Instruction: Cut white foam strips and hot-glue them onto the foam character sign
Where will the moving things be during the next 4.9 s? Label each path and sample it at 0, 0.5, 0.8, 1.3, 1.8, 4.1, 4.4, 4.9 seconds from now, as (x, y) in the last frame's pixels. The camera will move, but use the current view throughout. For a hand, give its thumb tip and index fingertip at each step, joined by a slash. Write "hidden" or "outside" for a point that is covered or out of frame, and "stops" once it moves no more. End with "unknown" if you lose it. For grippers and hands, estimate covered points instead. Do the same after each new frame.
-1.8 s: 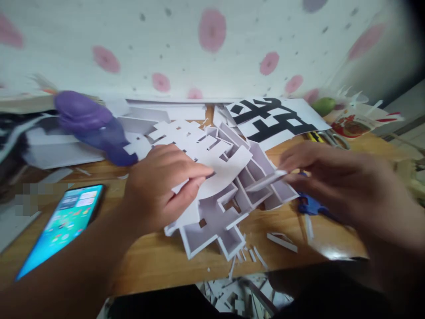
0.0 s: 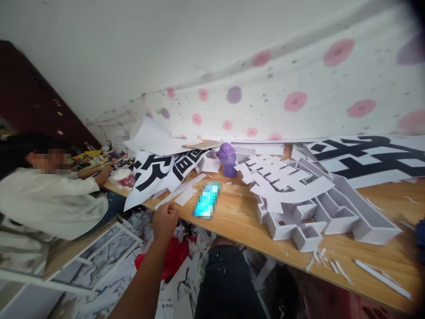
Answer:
white foam strip: (185, 196) (187, 194) (216, 189) (365, 257) (348, 241) (332, 190) (337, 199) (334, 197)
left hand: (178, 207)/(176, 203) (185, 200)/(180, 195) (207, 201)/(197, 188) (313, 259)/(323, 244) (294, 234)/(314, 233) (303, 196)/(311, 195) (312, 205)/(315, 202) (317, 199)/(315, 202)

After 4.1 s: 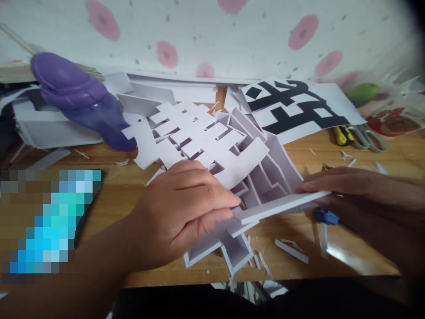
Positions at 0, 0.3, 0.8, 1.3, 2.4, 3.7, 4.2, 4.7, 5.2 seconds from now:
white foam strip: (279, 206) (275, 203) (267, 203) (271, 203) (276, 210) hidden hidden hidden hidden
left hand: (225, 214)/(239, 207) (239, 228)/(245, 219) (249, 221)/(244, 221) (244, 218)/(229, 223) (254, 224)/(236, 234) unknown

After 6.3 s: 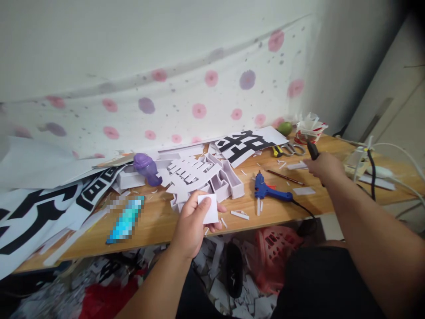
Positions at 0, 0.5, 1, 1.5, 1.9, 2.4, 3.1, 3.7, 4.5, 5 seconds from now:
white foam strip: (209, 209) (209, 223) (208, 238) (206, 248) (205, 260) (214, 249) (201, 236) (200, 244) (175, 295) (159, 313)
black utility knife: (314, 153) (243, 212) (241, 225) (238, 230) (244, 215) (238, 218) (231, 247) (229, 248) (215, 272) (206, 273)
left hand: (212, 198)/(212, 203) (207, 201)/(210, 232) (204, 213)/(206, 246) (202, 222)/(201, 262) (204, 240)/(209, 257) (206, 236)/(218, 241) (195, 222)/(197, 223) (193, 227)/(196, 229) (169, 267)/(175, 267) (151, 289)/(157, 290)
right hand: (301, 156)/(315, 162) (234, 228)/(241, 217) (231, 241)/(244, 223) (227, 246)/(242, 230) (235, 222)/(240, 220) (223, 242)/(225, 236) (221, 267)/(233, 243) (219, 269)/(232, 242) (201, 298)/(219, 262) (186, 310)/(209, 267)

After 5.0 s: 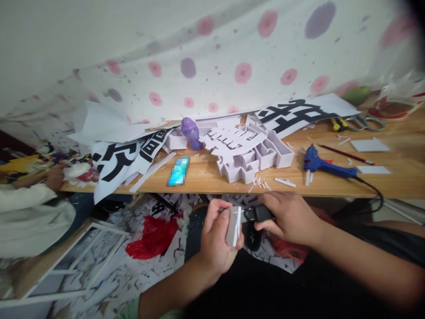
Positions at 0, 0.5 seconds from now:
black utility knife: (263, 214) (276, 195)
left hand: (226, 211)/(228, 213) (219, 210)/(217, 208)
right hand: (252, 230)/(261, 213) (267, 198)/(271, 204)

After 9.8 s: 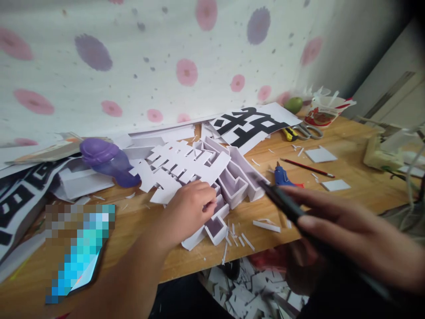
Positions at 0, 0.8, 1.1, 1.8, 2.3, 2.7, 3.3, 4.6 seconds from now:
white foam strip: hidden (218, 203) (221, 202) (227, 211) (276, 245) (274, 247) (277, 245) (271, 276)
black utility knife: (312, 229) (265, 230) (265, 232) (325, 282) outside outside (352, 312) (337, 165)
left hand: (212, 200)/(206, 210) (212, 201)/(208, 211) (217, 202)/(215, 200) (221, 204)/(224, 212) (274, 247)/(275, 255) (272, 247)/(273, 254) (272, 245)/(272, 254) (257, 266)/(251, 272)
right hand: (301, 213)/(280, 188) (253, 224)/(244, 205) (253, 225)/(237, 205) (293, 262)/(257, 217) outside/(311, 256) (348, 309)/(303, 255) (333, 299)/(296, 254) (327, 171)/(323, 161)

